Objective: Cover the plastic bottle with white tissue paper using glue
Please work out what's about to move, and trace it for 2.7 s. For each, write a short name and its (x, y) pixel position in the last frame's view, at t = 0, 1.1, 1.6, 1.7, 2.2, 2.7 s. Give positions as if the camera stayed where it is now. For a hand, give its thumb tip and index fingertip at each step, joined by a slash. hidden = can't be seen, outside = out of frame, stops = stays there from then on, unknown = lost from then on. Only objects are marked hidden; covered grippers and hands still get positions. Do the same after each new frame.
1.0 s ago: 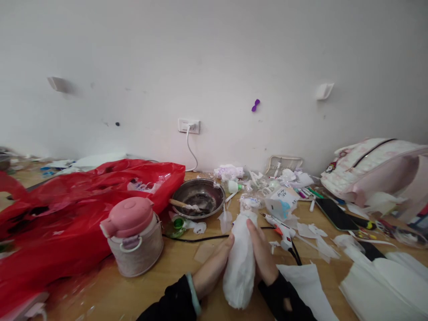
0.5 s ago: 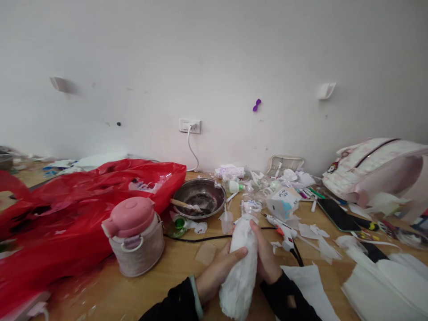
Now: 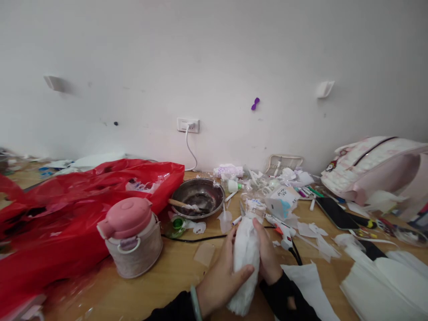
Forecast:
plastic bottle wrapped in white tissue: (245, 259) (247, 251) (234, 277) (232, 277) (229, 277) (227, 277)
left hand: (255, 270)/(239, 229) (253, 304)/(271, 275) (231, 232)/(234, 226) (231, 233)/(233, 228) (221, 229)/(227, 226) (214, 231)/(227, 222)

